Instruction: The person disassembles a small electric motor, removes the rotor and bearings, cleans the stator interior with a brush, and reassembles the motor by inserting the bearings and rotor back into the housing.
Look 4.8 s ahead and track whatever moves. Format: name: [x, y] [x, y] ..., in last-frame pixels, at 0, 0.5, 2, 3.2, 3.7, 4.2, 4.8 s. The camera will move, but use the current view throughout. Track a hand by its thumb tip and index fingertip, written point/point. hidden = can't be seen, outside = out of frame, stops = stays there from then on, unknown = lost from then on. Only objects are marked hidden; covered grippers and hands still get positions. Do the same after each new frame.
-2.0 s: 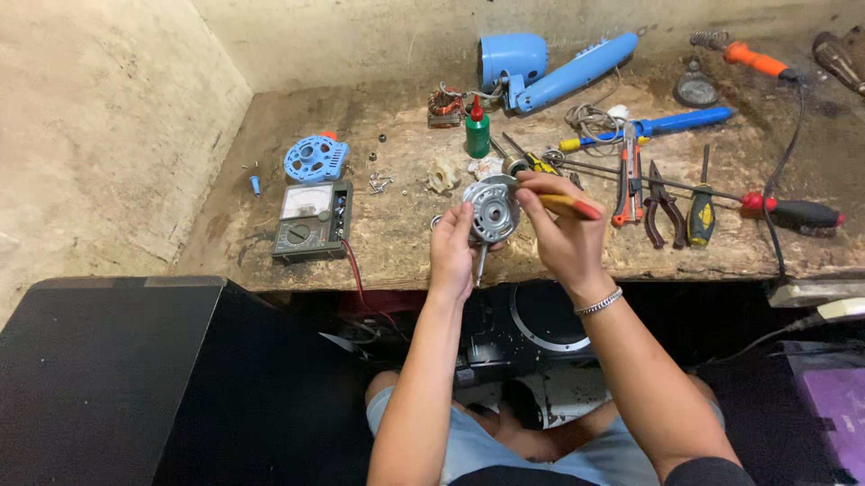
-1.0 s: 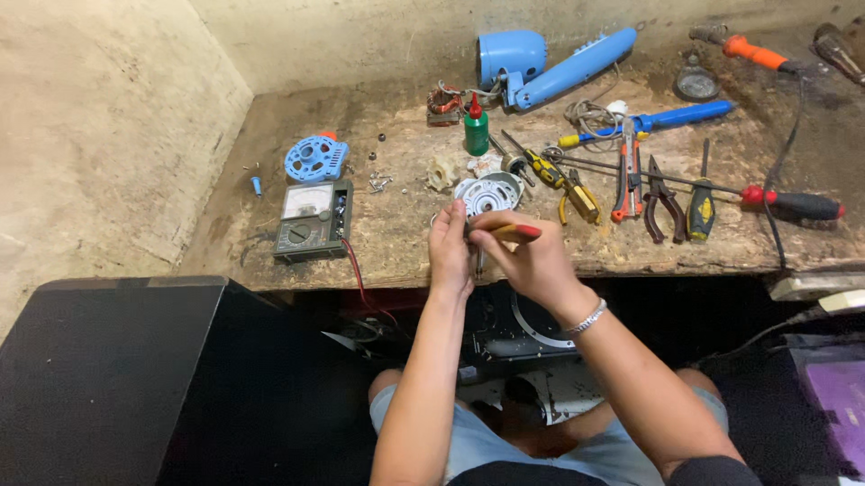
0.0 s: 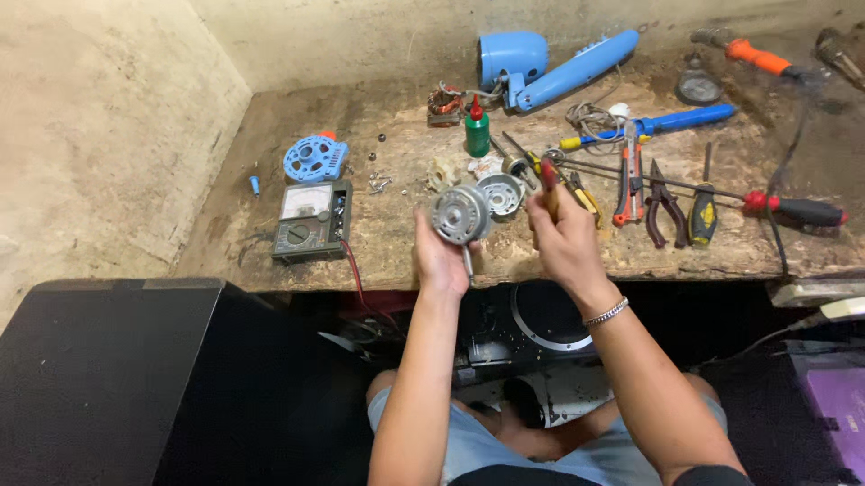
silver motor end housing with mounting rod: [459, 216] [492, 240] [495, 230] [425, 229] [466, 228] [486, 229] [489, 237]
wooden brush with red tip: [549, 196] [567, 208] [564, 218] [563, 200] [530, 222] [496, 237] [507, 224]
left hand: [418, 206]/[452, 206] [454, 209]/[503, 211] [472, 200]/[499, 197] [395, 220]/[415, 202] [433, 207]/[460, 194] [477, 199]/[509, 201] [479, 212]/[505, 214]
right hand: [535, 202]/[530, 215] [568, 177]/[530, 195] [527, 221]/[536, 228] [528, 211]/[550, 229] [506, 213]/[506, 209] [480, 247]/[483, 247] [484, 232]/[480, 220]

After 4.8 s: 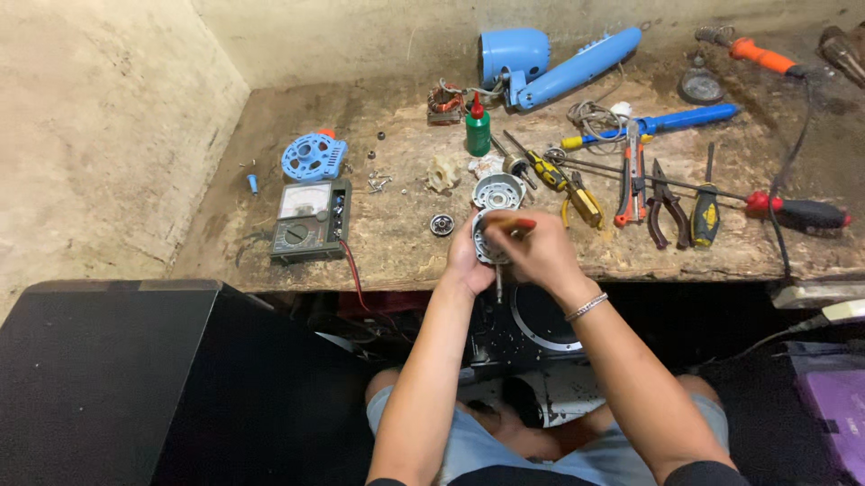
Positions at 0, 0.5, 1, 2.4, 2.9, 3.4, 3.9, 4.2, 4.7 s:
wooden brush with red tip: [508, 225] [514, 223] [521, 229] [536, 220] [543, 228] [516, 243] [531, 223] [522, 230] [512, 213]
left hand: [480, 213]/[506, 215] [479, 209]/[502, 213] [479, 215]/[499, 217] [471, 213]/[499, 210] [463, 215]/[488, 210] [466, 211]/[495, 205] [466, 215]/[496, 211] stops
right hand: [485, 234]/[481, 222] [500, 231]/[502, 239] [494, 239]/[493, 230] [507, 215]/[506, 217] [511, 226]/[511, 214] [494, 243]/[493, 233] [505, 221]/[506, 220] [510, 233]/[522, 256] [493, 216]/[508, 221]

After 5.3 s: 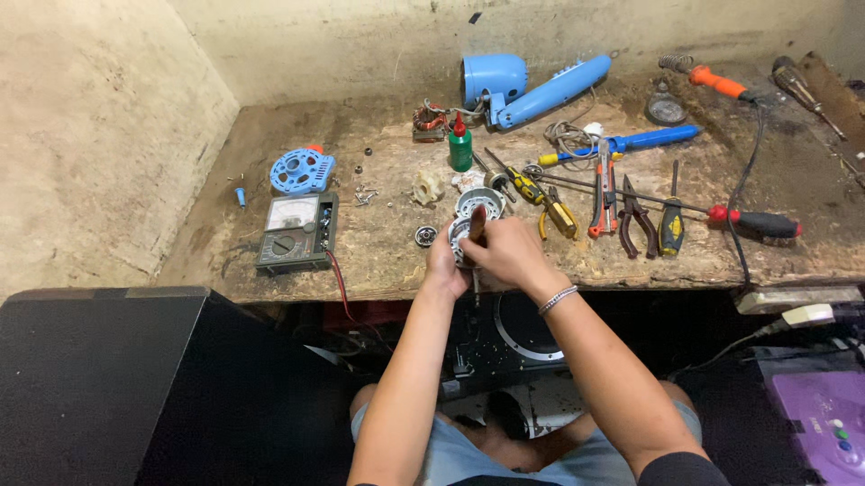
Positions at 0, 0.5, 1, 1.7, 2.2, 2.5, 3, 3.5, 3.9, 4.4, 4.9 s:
silver motor end housing with mounting rod: [464, 240] [467, 243] [493, 237] [467, 241] [476, 257] [478, 256] [471, 258] [470, 257] [469, 257] [474, 256] [476, 258]
wooden brush with red tip: [477, 225] [510, 184] [565, 192] [588, 188] [576, 192] stops
left hand: [454, 220]/[478, 221] [447, 219]/[471, 219] [516, 251]/[490, 216] [442, 224]/[466, 224] [457, 236]/[479, 243] [453, 238]/[472, 236] [426, 244]/[418, 229] [433, 241]/[423, 231] [428, 232]/[422, 228] [471, 265]/[468, 261] [471, 264]/[472, 251]
right hand: [462, 241]/[481, 250] [485, 211]/[493, 229] [551, 200]/[547, 215] [581, 203]/[591, 188] [570, 215]/[584, 192] [502, 240]/[501, 235] [482, 252]/[488, 248] [485, 248]/[490, 236] stops

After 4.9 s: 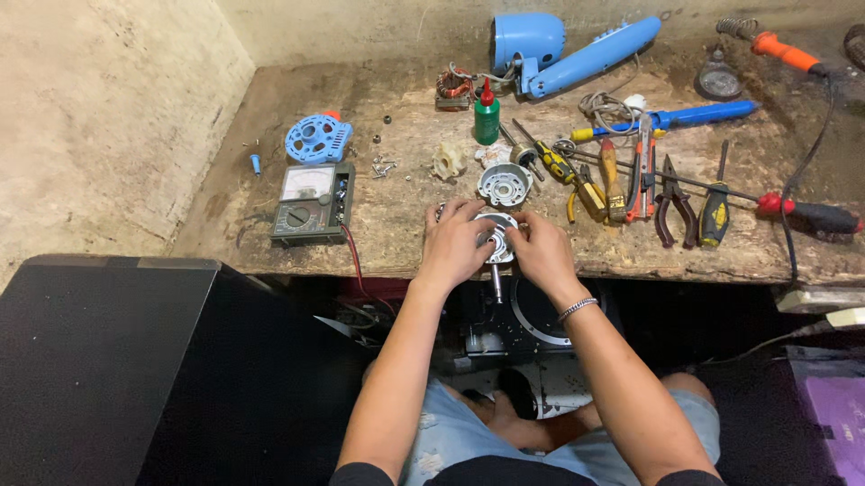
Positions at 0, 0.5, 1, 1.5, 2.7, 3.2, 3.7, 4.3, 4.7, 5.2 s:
silver motor end housing with mounting rod: [497, 239] [498, 238] [497, 239] [491, 239] [432, 249] [491, 228] [487, 231] stops
small round metal bearing retainer: [442, 209] [442, 209] [442, 209] [442, 209] [470, 207] [508, 224] [490, 224] stops
left hand: [492, 246]/[493, 232] [492, 245]/[494, 240] [492, 245]/[496, 240] [463, 235]/[462, 230] [403, 248]/[437, 247] [469, 223]/[496, 216] [469, 226]/[497, 216] [467, 227]/[493, 219] stops
right hand: [511, 231]/[512, 221] [511, 231]/[511, 221] [511, 231]/[511, 222] [511, 233]/[511, 225] [468, 224]/[471, 180] [515, 241]/[505, 215] [513, 238]/[479, 195] [506, 245]/[480, 207] [495, 244]/[488, 216] [491, 241]/[485, 213]

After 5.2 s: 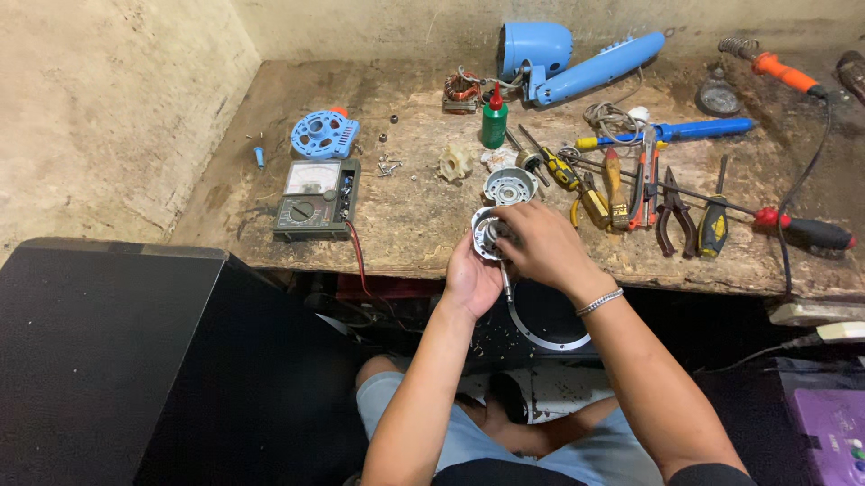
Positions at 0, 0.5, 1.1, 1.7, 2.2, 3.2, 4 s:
small round metal bearing retainer: [501, 232] [550, 222] hidden hidden hidden hidden [533, 215]
right hand: [499, 244]/[494, 215] [547, 221]/[550, 204] [505, 236]/[512, 236] [503, 230]/[514, 228] [497, 242]/[493, 232] [536, 208]/[533, 197] [536, 228]/[528, 197]

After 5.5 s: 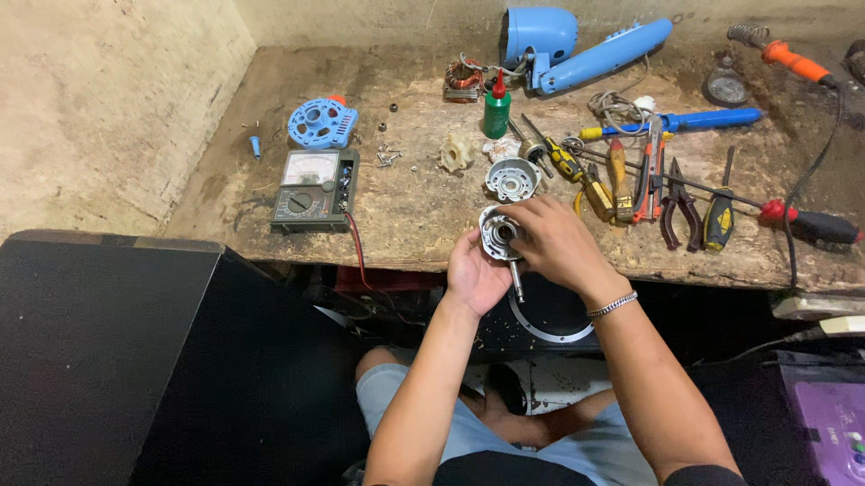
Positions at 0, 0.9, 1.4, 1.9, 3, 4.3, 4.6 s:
small round metal bearing retainer: [506, 232] [510, 234] [510, 234] [511, 231] hidden [559, 222] hidden
right hand: [515, 246]/[501, 213] [509, 248]/[509, 223] [508, 248]/[508, 222] [507, 243]/[510, 219] [506, 241]/[506, 228] [533, 220]/[531, 208] [514, 235]/[509, 229]

